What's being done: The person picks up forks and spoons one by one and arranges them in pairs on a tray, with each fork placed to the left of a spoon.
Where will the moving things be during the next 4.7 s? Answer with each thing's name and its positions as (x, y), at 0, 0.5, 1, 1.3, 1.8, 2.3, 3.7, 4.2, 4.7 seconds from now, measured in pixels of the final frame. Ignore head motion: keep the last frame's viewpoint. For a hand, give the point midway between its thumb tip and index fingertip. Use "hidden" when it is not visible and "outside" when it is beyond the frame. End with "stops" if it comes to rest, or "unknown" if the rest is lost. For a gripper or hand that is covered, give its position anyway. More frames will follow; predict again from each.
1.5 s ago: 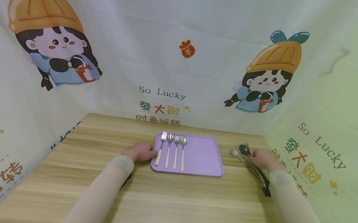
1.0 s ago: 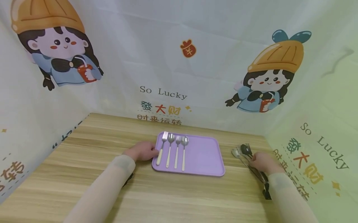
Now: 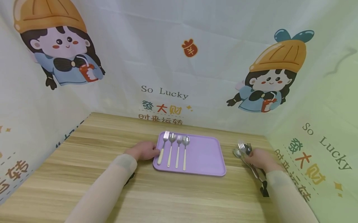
all-silver fork: (251, 163) (241, 156) (225, 152) (216, 153) (204, 155) (198, 155) (195, 154) stops
right hand: (240, 157) (232, 155) (217, 151) (208, 151) (197, 152) (192, 153) (193, 148) (206, 145) (224, 150)

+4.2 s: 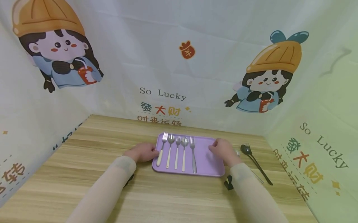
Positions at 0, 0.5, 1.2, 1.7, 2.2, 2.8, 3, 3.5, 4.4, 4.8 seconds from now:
all-silver spoon: (248, 167) (248, 167) (248, 166) (247, 166) (248, 167) (247, 167) (244, 164) (234, 159) (216, 155) (210, 158)
right hand: (205, 145) (222, 151) (236, 160) (238, 164) (237, 165) (235, 162) (235, 160) (226, 155) (210, 153) (204, 154)

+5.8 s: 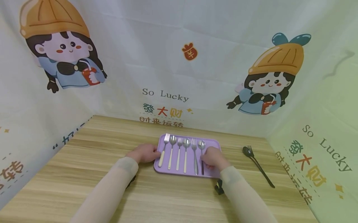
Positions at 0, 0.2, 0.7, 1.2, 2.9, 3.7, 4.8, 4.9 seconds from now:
black fork: (261, 166) (261, 166) (261, 166) (261, 166) hidden (266, 168) (256, 156) (252, 155)
right hand: (197, 156) (197, 156) (196, 156) (204, 149) unknown

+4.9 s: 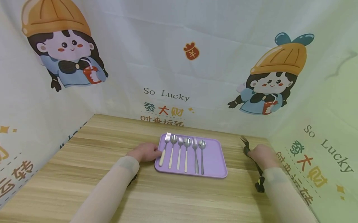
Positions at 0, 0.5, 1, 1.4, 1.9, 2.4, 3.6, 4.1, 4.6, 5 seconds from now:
black fork: (253, 155) (236, 153) (222, 155) (216, 157) (213, 157) stops
right hand: (242, 153) (229, 151) (216, 151) (210, 154) (207, 155) (207, 153) (236, 152) (245, 157) (247, 162) (246, 162)

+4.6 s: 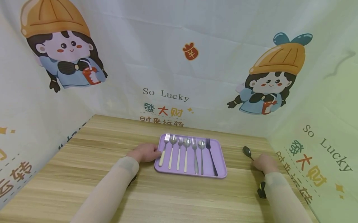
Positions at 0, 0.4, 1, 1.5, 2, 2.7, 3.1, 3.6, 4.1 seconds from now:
black spoon: (258, 167) (258, 168) (251, 165) (239, 161) (228, 160) (221, 160) stops
right hand: (247, 162) (246, 162) (240, 160) (229, 156) (219, 154) (212, 156) stops

